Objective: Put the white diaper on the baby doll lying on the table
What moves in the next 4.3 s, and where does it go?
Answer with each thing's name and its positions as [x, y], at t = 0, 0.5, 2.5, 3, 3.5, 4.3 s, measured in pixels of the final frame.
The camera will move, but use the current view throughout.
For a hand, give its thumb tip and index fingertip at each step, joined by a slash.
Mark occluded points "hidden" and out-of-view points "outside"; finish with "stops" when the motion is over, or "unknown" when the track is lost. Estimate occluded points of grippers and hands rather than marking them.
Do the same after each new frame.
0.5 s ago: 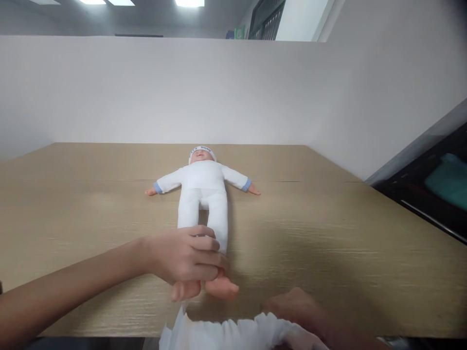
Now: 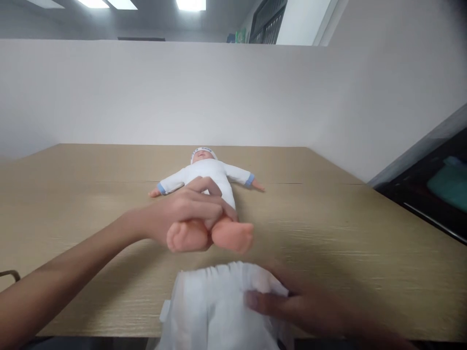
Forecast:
baby doll in white outfit: [207, 187] [211, 174] [215, 180] [210, 175] [206, 170] [202, 157]
white diaper: [225, 311] [218, 278] hidden hidden [220, 266] [214, 263]
left hand: [213, 229]/[203, 235] [215, 196]/[199, 185] [216, 193]/[211, 190] unknown
right hand: [243, 295]/[225, 273] [230, 215]/[222, 203] unknown

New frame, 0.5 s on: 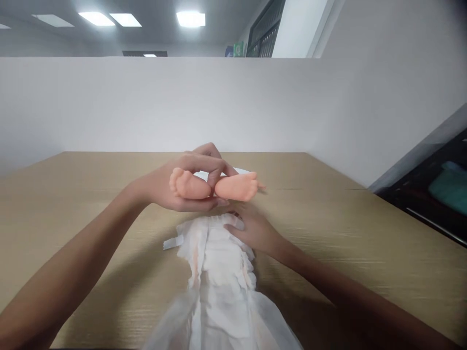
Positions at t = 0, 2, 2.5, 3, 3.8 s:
baby doll in white outfit: [213, 183] [216, 188] [212, 184] [207, 179] [203, 167]
white diaper: [221, 287] hidden hidden [223, 275] [216, 271]
left hand: [217, 204]/[202, 194] [218, 201]/[213, 199] unknown

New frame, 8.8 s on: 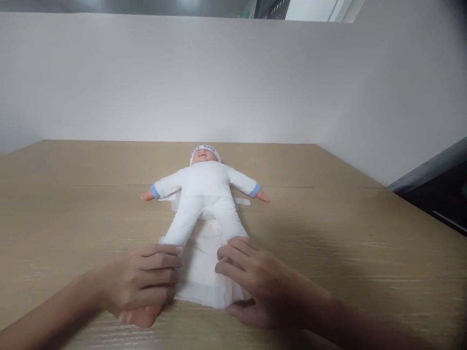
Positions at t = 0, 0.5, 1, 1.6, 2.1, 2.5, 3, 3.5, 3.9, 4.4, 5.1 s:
white diaper: [203, 255] [210, 250] [218, 241] [208, 195] [206, 194] [207, 193] [205, 197] [207, 199] [206, 201] [207, 202] [208, 208]
left hand: [164, 296]/[173, 298] [158, 305]/[185, 296] [191, 261]/[196, 227] [196, 193]/[191, 204] [196, 181]/[189, 197] [212, 201]/[200, 183] [187, 175]/[189, 181] [187, 176]/[191, 181] [187, 177]/[191, 180] [189, 172]/[189, 168] [230, 192]/[227, 187]
right hand: [230, 304]/[222, 283] [244, 250]/[231, 246] [240, 226]/[237, 222] [224, 173]/[225, 175] [217, 169]/[214, 170] [215, 172]/[214, 170] [221, 168]/[216, 172] [224, 169]/[218, 173] [222, 172]/[216, 177] [223, 172]/[219, 181] [241, 199]/[242, 195]

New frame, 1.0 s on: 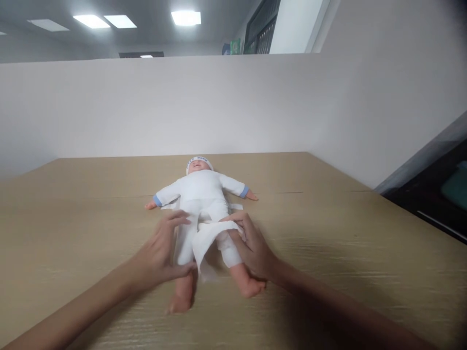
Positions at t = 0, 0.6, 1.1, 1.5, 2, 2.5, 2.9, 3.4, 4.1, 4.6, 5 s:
white diaper: [210, 241] [202, 202] [202, 201] [203, 200] [201, 204] [203, 206] [203, 208] [203, 208] [204, 214] stops
left hand: [187, 261]/[191, 229] [191, 200]/[188, 210] [192, 190]/[186, 204] [206, 207]/[196, 192] [184, 185]/[187, 191] [184, 186]/[189, 190] [185, 187]/[189, 190] [186, 182]/[186, 178] [223, 199]/[220, 194] [229, 207]/[224, 196] [228, 206]/[223, 196]
right hand: [228, 227]/[227, 224] [214, 182]/[216, 184] [210, 179]/[208, 180] [208, 182]/[209, 180] [213, 178]/[211, 181] [216, 178]/[213, 182] [215, 181]/[211, 186] [216, 181]/[213, 189] [234, 205]/[235, 202] [229, 211]/[240, 213] [232, 197]/[244, 208]

